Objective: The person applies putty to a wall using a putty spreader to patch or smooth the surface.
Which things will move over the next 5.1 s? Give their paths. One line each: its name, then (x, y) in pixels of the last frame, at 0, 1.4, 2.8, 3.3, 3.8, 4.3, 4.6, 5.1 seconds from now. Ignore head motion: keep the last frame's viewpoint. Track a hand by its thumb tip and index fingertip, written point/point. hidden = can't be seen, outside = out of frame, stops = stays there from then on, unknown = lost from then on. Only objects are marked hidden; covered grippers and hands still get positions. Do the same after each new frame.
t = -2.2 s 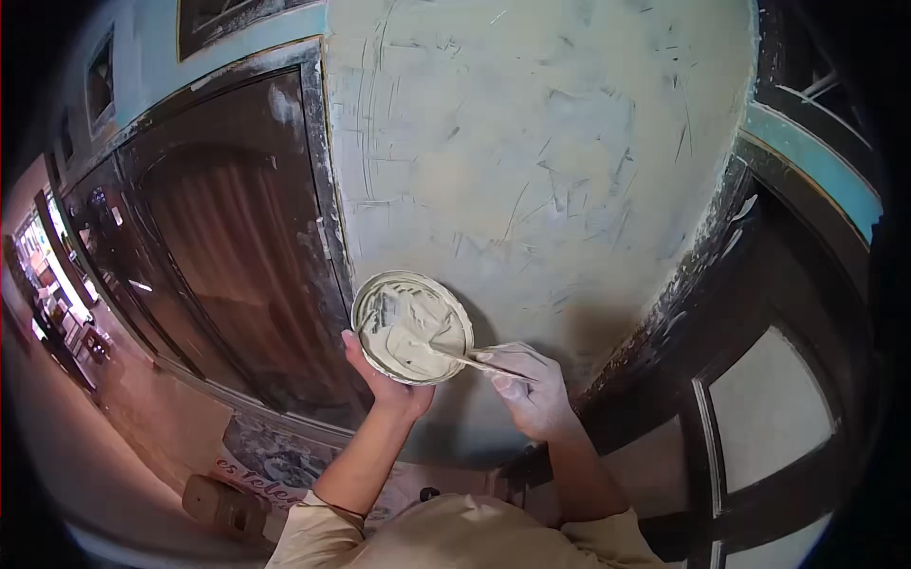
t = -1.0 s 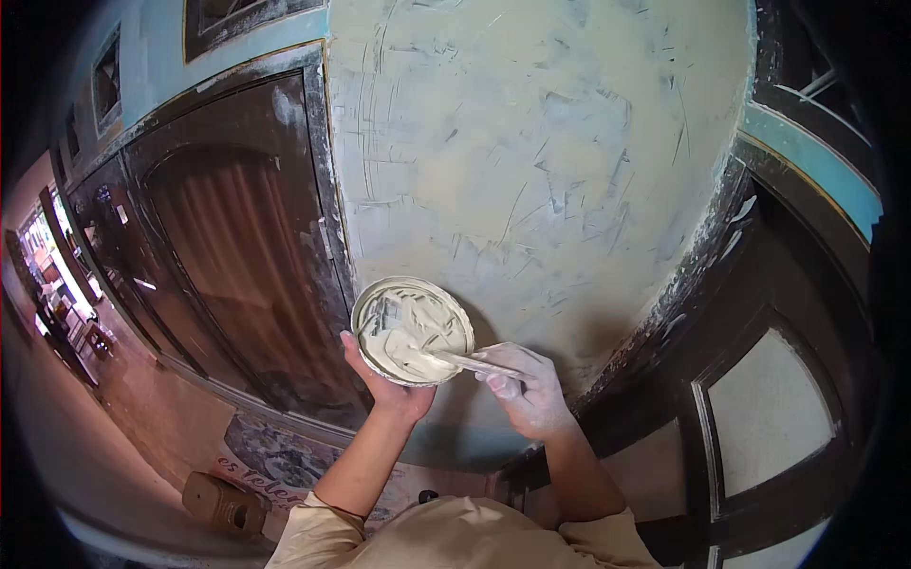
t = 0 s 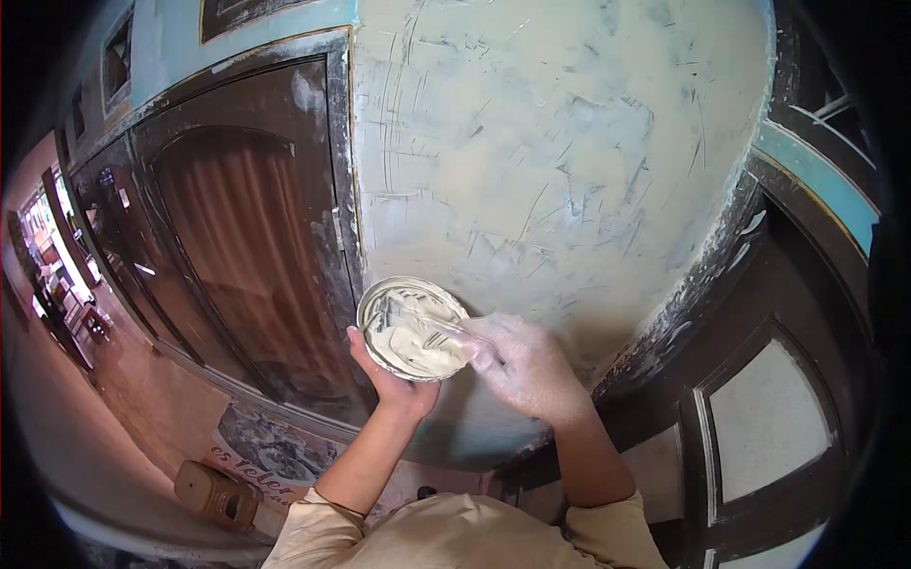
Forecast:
round putty container: (414, 329) (429, 316) (442, 164) (425, 152) (434, 164) (445, 172) (445, 185) (424, 209)
red putty spreader: (448, 331) (522, 282) hidden hidden hidden outside (639, 83) (479, 185)
left hand: (348, 329)/(404, 296) (355, 310)/(418, 281) (348, 158)/(420, 127) (332, 147)/(395, 118) (355, 156)/(420, 135) (361, 163)/(454, 142) (357, 177)/(452, 152) (341, 205)/(419, 181)
right hand: (470, 348)/(465, 324) (534, 301)/(533, 273) unknown

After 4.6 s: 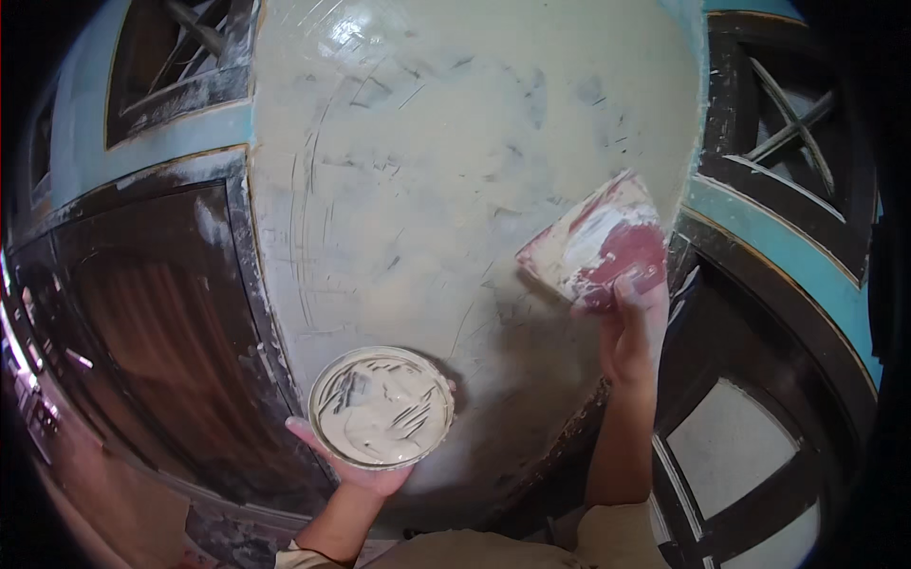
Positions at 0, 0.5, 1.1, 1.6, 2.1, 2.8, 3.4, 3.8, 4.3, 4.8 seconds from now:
round putty container: (382, 408) (362, 413) (363, 418) (383, 420) (382, 425) (345, 426) (323, 443) (335, 463) (352, 492) (357, 495)
red putty spreader: (601, 249) (419, 408) (402, 428) (402, 408) (404, 420) (399, 398) (393, 426) (396, 471) (388, 482) (382, 489)
left hand: (286, 419)/(381, 355) (275, 425)/(347, 372) (286, 430)/(353, 383) (303, 425)/(367, 380) (305, 423)/(371, 385) (294, 457)/(329, 388) (271, 479)/(312, 408) (278, 480)/(320, 429) (289, 504)/(337, 457) (293, 502)/(343, 461)
right hand: (621, 280)/(615, 247) (442, 420)/(424, 395) (424, 436)/(408, 420) (425, 417)/(407, 398) (425, 424)/(412, 408) (427, 406)/(424, 389) (420, 442)/(414, 399) (429, 471)/(411, 462) (400, 471)/(410, 452) (381, 474)/(406, 452)

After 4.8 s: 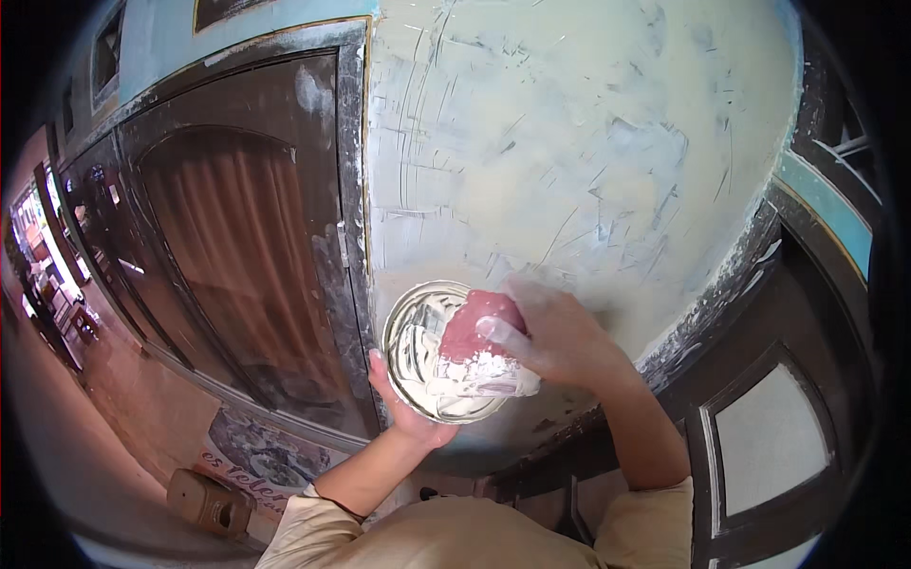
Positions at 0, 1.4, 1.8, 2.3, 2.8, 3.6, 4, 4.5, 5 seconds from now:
round putty container: (447, 353) (472, 395) (477, 401) (450, 389) (470, 356) (501, 303) (509, 277) (516, 256) hidden
red putty spreader: (484, 343) (513, 362) (550, 329) (587, 359) (699, 260) (787, 52) (772, 27) hidden hidden
left hand: (368, 349)/(437, 314) (380, 396)/(458, 346) (382, 403)/(465, 347) (359, 392)/(430, 342) unknown
right hand: (493, 317)/(519, 303) (514, 360)/(550, 327) (551, 336)/(594, 301) (581, 374)/(616, 355) (703, 259)/(722, 252) unknown

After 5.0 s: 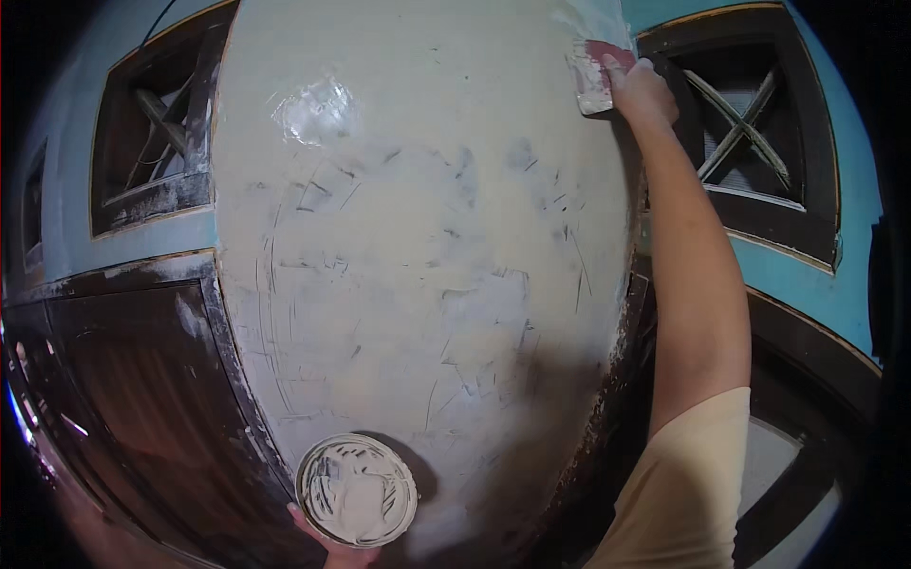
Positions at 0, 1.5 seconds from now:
red putty spreader: (601, 74) (599, 5)
right hand: (606, 61)/(637, 73) (616, 18)/(624, 3)

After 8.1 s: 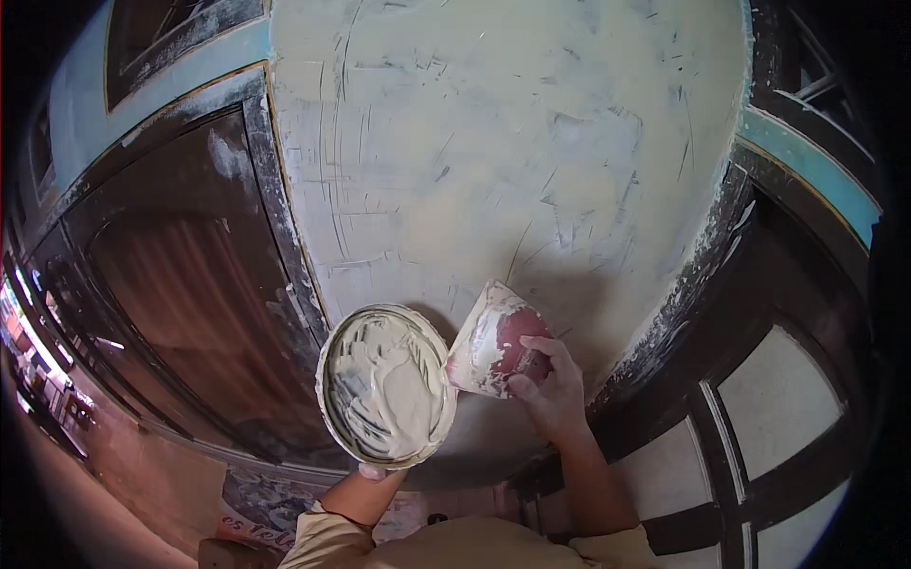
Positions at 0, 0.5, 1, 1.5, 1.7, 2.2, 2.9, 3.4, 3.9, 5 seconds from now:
round putty container: hidden hidden (473, 399) (475, 417) (481, 418) (511, 423) (528, 429) (526, 438) (535, 413) (544, 433)
red putty spreader: (498, 343) (549, 335) (619, 223) (689, 208) (648, 240) (688, 241) (620, 292) (671, 245) (598, 399) (611, 390)
right hand: (506, 385)/(532, 329) (559, 356)/(564, 335) (648, 228)/(652, 232) (695, 213)/(691, 212) (687, 238)/(689, 231) (698, 266)/(697, 253) (640, 301)/(641, 292) (689, 249)/(690, 248) (611, 377)/(606, 362) (625, 386)/(631, 367)

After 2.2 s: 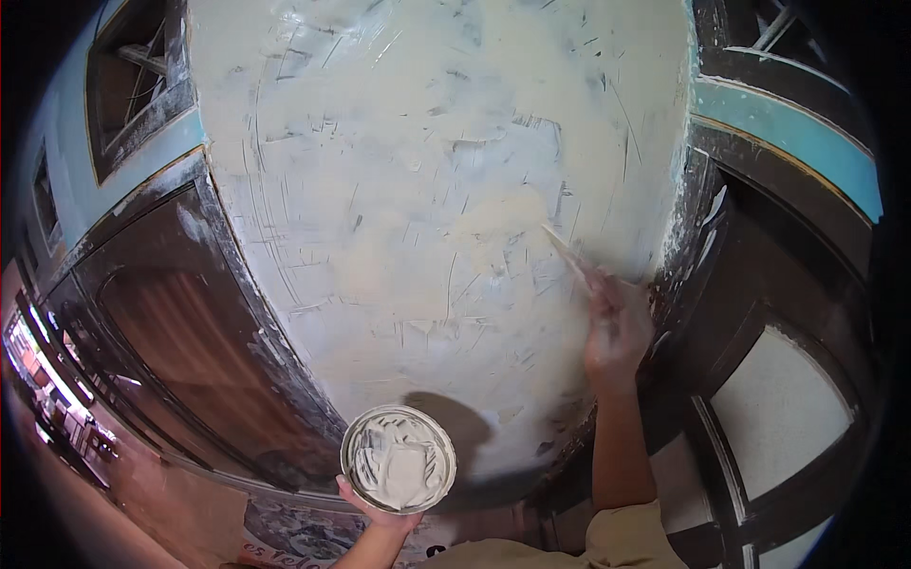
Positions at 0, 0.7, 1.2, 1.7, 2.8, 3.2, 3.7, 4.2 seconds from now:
round putty container: (399, 459) (419, 466) (418, 474) (421, 452) (431, 472) (452, 489) (447, 481) (428, 485)
red putty spreader: (576, 263) (499, 331) (578, 266) (496, 441) (518, 430) (562, 371) (626, 277) (622, 284)
left hand: (335, 477)/(377, 429) (357, 486)/(397, 435) (357, 500)/(395, 444) (359, 482)/(403, 422) (366, 496)/(408, 439) (383, 507)/(433, 450) (379, 498)/(430, 446) (358, 499)/(409, 449)
right hand: (593, 293)/(593, 276) (525, 339)/(529, 328) (599, 268)/(609, 264) (508, 419)/(508, 402) (533, 427)/(545, 405) (569, 367)/(590, 349) (622, 272)/(647, 268) (624, 282)/(651, 274)

